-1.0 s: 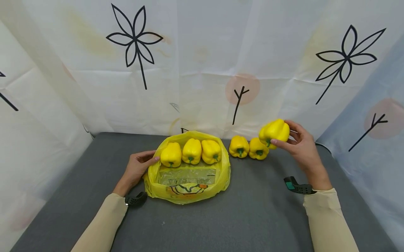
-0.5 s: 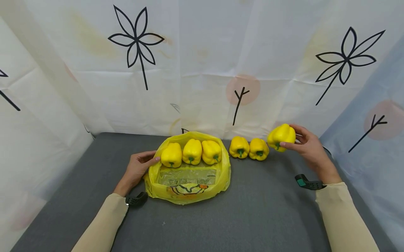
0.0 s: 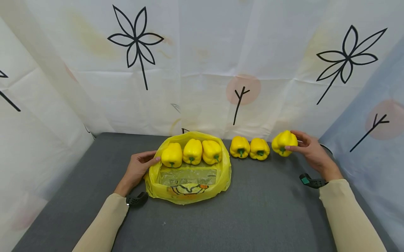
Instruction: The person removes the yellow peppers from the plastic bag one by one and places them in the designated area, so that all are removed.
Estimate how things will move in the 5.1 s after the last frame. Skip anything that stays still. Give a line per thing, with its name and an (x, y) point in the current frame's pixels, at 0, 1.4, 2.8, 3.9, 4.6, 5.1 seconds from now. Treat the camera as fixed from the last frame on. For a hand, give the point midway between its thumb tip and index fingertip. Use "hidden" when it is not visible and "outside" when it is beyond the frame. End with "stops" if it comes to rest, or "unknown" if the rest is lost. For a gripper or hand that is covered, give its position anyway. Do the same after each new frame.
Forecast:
yellow bell pepper: (285, 143) (279, 151) stops
right hand: (288, 138) (279, 144) (288, 136) (261, 129) (235, 132) (217, 140)

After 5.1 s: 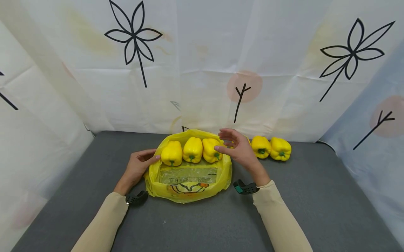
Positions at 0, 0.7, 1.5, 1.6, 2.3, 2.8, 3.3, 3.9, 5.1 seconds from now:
yellow bell pepper: (212, 150) (212, 150) (212, 154) (212, 154) (212, 156) (209, 154) (210, 151) (212, 145) (237, 152)
right hand: (217, 139) (211, 144) (210, 148) (210, 148) (209, 152) (206, 151) (207, 148) (211, 142) (235, 148)

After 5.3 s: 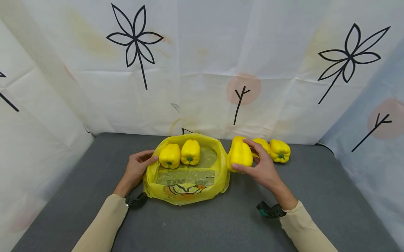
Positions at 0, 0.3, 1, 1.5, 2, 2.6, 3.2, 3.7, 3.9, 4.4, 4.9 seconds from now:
yellow bell pepper: (240, 156) (243, 160) (243, 167) (243, 170) (244, 169) (243, 168) stops
right hand: (239, 152) (242, 156) (241, 162) (241, 165) (241, 165) (241, 163) (242, 163) (243, 162) (244, 162) (248, 157) (243, 147)

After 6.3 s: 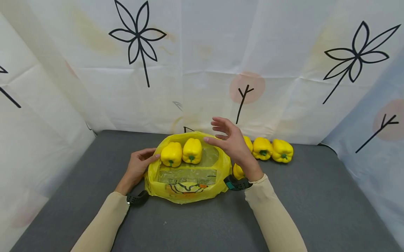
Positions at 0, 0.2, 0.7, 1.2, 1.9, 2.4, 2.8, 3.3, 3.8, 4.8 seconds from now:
yellow bell pepper: (193, 151) (193, 151) (193, 151) (193, 151) (192, 151) (192, 151) (192, 151) (194, 148) (197, 140) (208, 129)
right hand: (208, 128) (205, 127) (197, 135) (196, 140) (195, 143) (194, 145) (192, 147) (194, 145) (198, 137) (212, 128)

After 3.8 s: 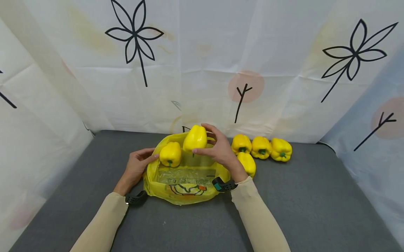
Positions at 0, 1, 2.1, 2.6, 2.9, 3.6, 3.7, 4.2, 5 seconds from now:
yellow bell pepper: (195, 140) (206, 129) (235, 138) (246, 145) (254, 151) (270, 158) (271, 159) (272, 165) (267, 171)
right hand: (196, 137) (210, 127) (238, 135) (250, 143) (257, 147) (273, 155) (274, 156) (275, 161) (270, 166)

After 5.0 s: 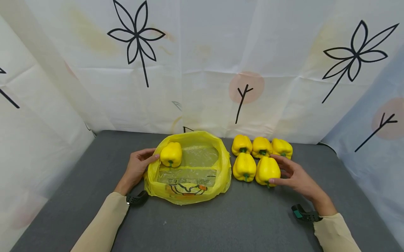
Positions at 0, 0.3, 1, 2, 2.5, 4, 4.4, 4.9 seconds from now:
right hand: (270, 167) (270, 166) (270, 165) (276, 162) (285, 159) (244, 138) (229, 132) (212, 126)

